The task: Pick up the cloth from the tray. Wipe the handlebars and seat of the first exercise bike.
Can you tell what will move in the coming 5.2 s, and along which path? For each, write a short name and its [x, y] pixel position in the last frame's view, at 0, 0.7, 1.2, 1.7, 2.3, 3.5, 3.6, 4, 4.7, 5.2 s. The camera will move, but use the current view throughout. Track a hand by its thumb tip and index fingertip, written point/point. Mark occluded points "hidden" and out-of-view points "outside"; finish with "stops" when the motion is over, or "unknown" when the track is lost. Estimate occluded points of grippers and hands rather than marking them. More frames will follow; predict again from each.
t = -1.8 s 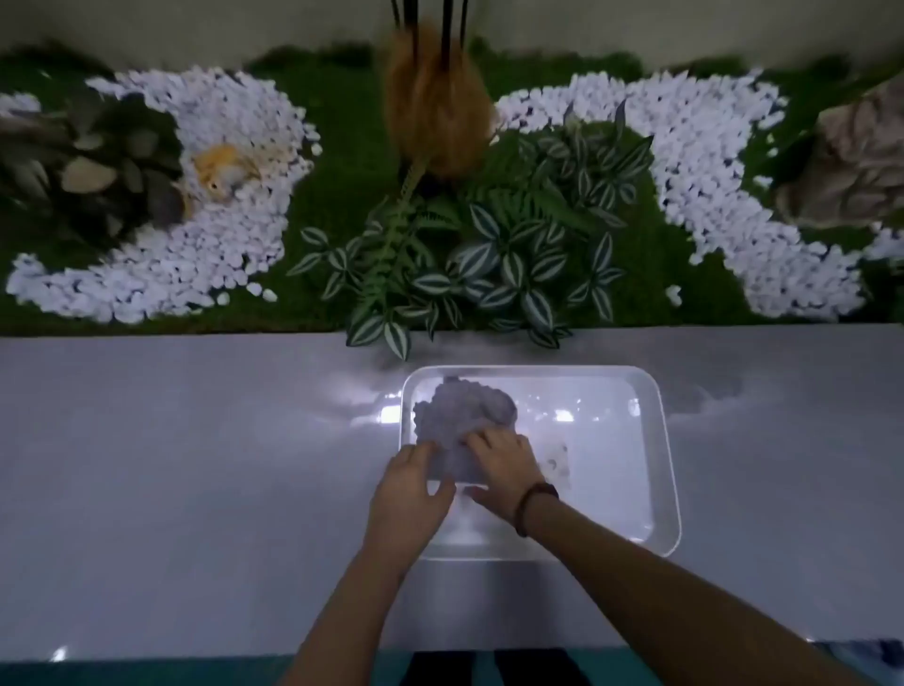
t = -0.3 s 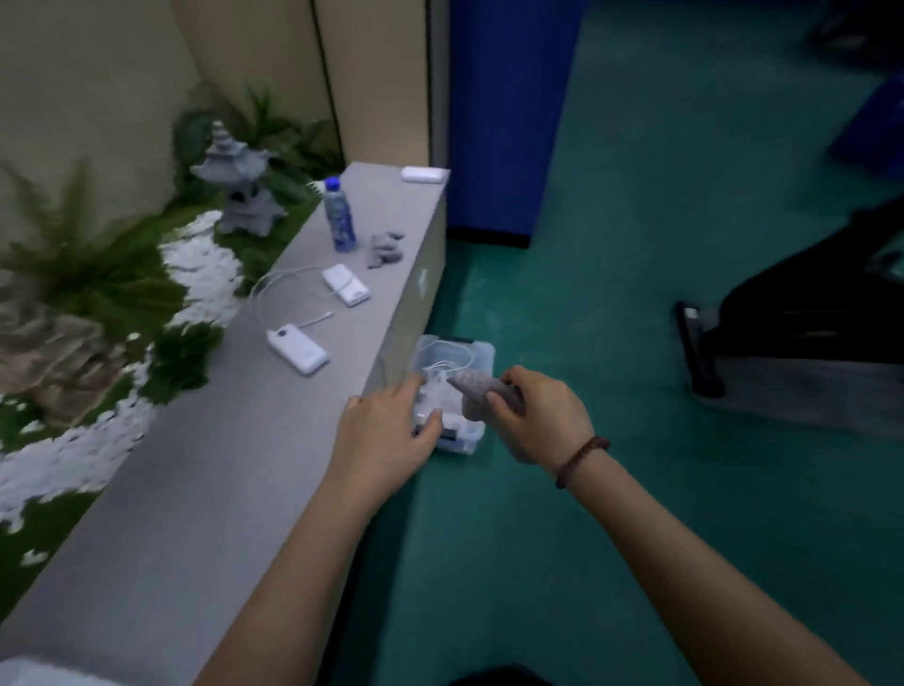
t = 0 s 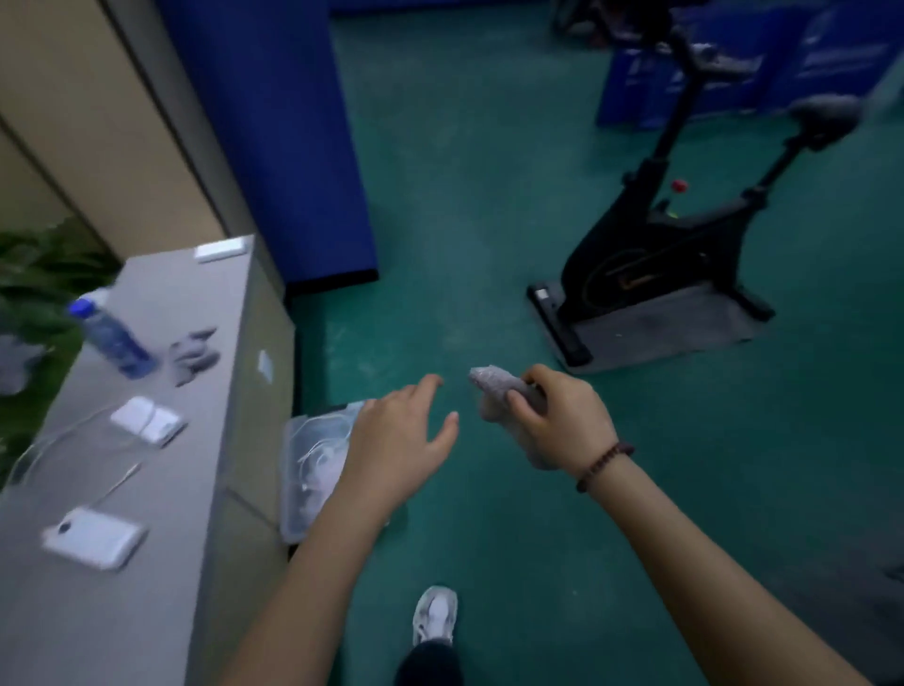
small grey cloth: [504, 400] [730, 239] [819, 137] [792, 100] [761, 75] [741, 54] [737, 60] [720, 69] [728, 57] [726, 60]
left hand: [458, 404]/[442, 374] [699, 217]/[698, 206] [791, 132]/[786, 125] [783, 92]/[771, 93] [783, 77]/[760, 82] [779, 31]/[761, 46] [779, 30]/[760, 45] [780, 35]/[765, 47] [781, 25]/[767, 39] [783, 24]/[766, 38]
right hand: [509, 389]/[523, 393] [743, 229]/[748, 238] [832, 131]/[833, 134] [800, 90]/[799, 97] [764, 69]/[760, 74] [753, 59]/[737, 64] [746, 59]/[729, 64] [718, 54]/[713, 66] [735, 51]/[722, 62] [732, 58]/[722, 63]

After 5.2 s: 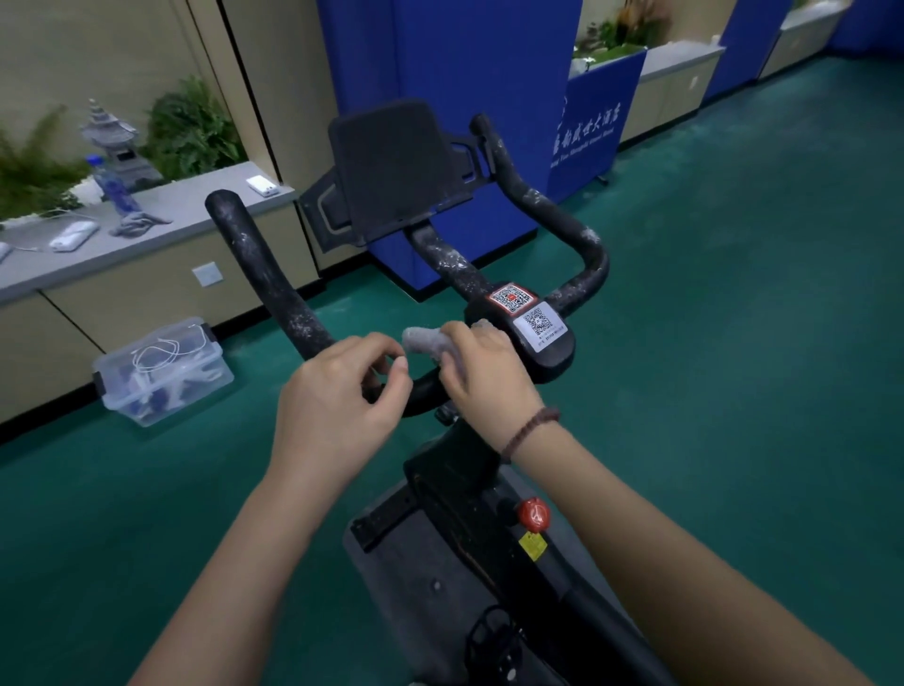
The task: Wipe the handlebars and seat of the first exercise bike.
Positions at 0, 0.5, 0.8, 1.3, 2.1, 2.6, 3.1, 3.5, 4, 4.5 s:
small grey cloth: [431, 342] [433, 346] [441, 369] [370, 352] [375, 378] [380, 373] [350, 356] [306, 306] [335, 338] [258, 210]
left hand: [402, 358]/[406, 361] [384, 359]/[391, 362] [400, 359]/[403, 365] [390, 374]/[390, 348] [366, 351]/[374, 359] [377, 370]/[389, 370] [337, 337]/[357, 340] [292, 284]/[315, 292] [331, 336]/[356, 328] [257, 221]/[273, 219]
right hand: [447, 351]/[448, 346] [449, 329]/[433, 300] [456, 334]/[440, 317] [384, 388]/[374, 330] [419, 351]/[418, 369] [416, 354]/[416, 377] [413, 352]/[415, 374] [352, 328]/[370, 360] [359, 332]/[373, 353] [360, 329]/[377, 358]

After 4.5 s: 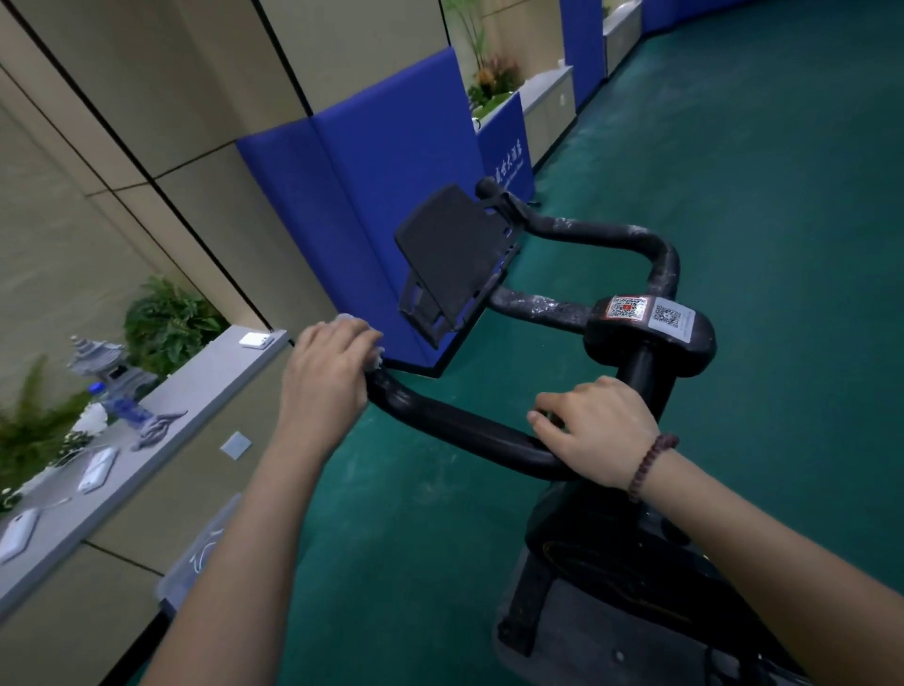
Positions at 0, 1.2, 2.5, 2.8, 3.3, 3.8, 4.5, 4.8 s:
small grey cloth: [362, 339] [339, 317] [505, 407] [565, 427] [621, 390] [521, 415] [583, 466] [636, 366]
left hand: [370, 349]/[373, 343] [359, 344]/[369, 345] [515, 420]/[521, 419] [606, 419]/[600, 419] [689, 389]/[617, 347] [474, 498]/[471, 464] [426, 448]/[447, 434] [454, 423]/[473, 412]
right hand: [524, 401]/[550, 422] [524, 399]/[555, 424] [546, 408]/[531, 402] [639, 410]/[608, 400] [632, 421]/[594, 381] [512, 502]/[474, 442] [585, 452]/[574, 445] [655, 381]/[632, 368]

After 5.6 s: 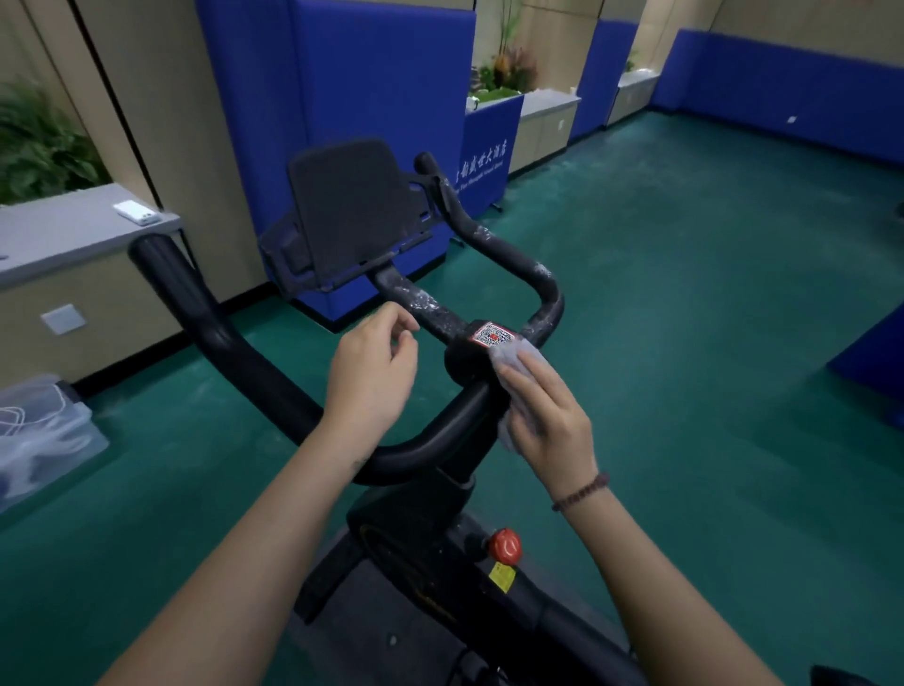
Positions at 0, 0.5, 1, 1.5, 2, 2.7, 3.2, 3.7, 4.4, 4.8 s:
small grey cloth: [513, 371] [482, 364] [516, 396] [493, 373] [467, 374] [463, 364] [487, 358] [517, 367] [491, 352] [408, 299]
left hand: [404, 328]/[415, 330] [396, 326]/[408, 328] [392, 329]/[405, 333] [381, 332]/[398, 342] [377, 332]/[391, 341] [379, 335]/[391, 346] [381, 335]/[393, 347] [376, 333]/[394, 342] [377, 326]/[392, 332] [372, 324]/[387, 331]
right hand: [519, 390]/[504, 360] [493, 374]/[472, 355] [529, 423]/[513, 407] [505, 389]/[492, 381] [440, 384]/[448, 388] [445, 364]/[439, 366] [461, 337]/[452, 319] [504, 346]/[481, 336] [460, 326]/[453, 331] [401, 284]/[380, 276]

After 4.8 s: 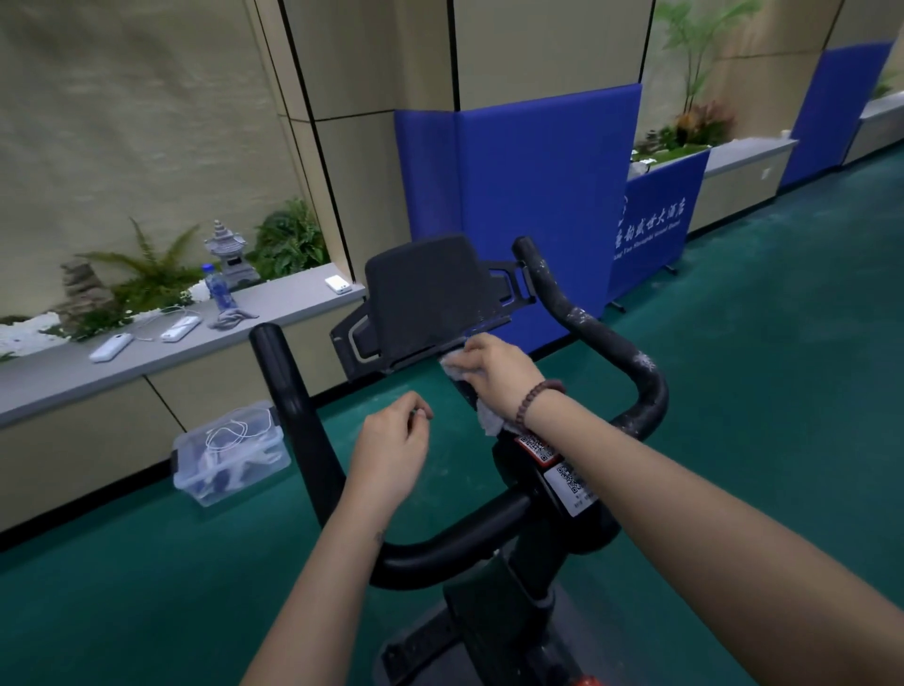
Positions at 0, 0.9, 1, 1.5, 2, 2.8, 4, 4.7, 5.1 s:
small grey cloth: [473, 385] [503, 433] [499, 430] [473, 398] [600, 483] [598, 489] [591, 437] [585, 426] [621, 485]
left hand: [419, 410]/[433, 418] [429, 411]/[439, 422] [433, 411]/[440, 421] [420, 409]/[426, 423] [424, 414]/[431, 431] [432, 409]/[440, 415] [533, 396]/[550, 397] [532, 402]/[548, 400] [534, 398]/[544, 387]
right hand: [465, 369]/[450, 359] [496, 426]/[479, 408] [493, 422]/[477, 409] [483, 423]/[464, 406] [583, 436]/[567, 446] [635, 511]/[595, 492] [595, 441]/[582, 396] [583, 429]/[561, 422] [556, 392]/[567, 422]

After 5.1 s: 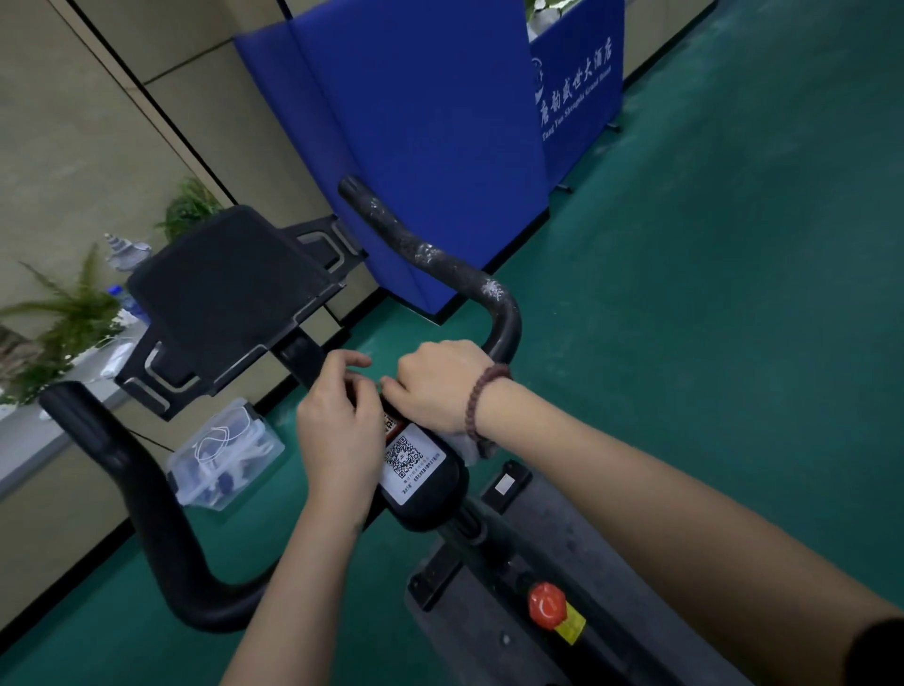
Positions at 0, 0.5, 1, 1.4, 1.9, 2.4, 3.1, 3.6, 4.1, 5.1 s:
small grey cloth: [473, 438] [492, 326] [479, 317] [446, 282] [408, 256] [419, 270] [342, 194] [404, 240] [336, 167] [360, 190]
left hand: [356, 379]/[368, 363] [375, 351]/[391, 345] [389, 283]/[400, 285] [381, 285]/[395, 285] [388, 287]/[396, 292] [384, 284]/[394, 295] [385, 290]/[396, 296] [389, 291]/[400, 298] stops
right hand: [378, 365]/[411, 387] [474, 273]/[474, 298] [474, 320]/[461, 315] [450, 277]/[435, 253] [413, 259]/[407, 243] [411, 276]/[410, 256] [326, 192]/[328, 152] [393, 255]/[400, 217] [326, 167]/[335, 160] [352, 194]/[366, 199]

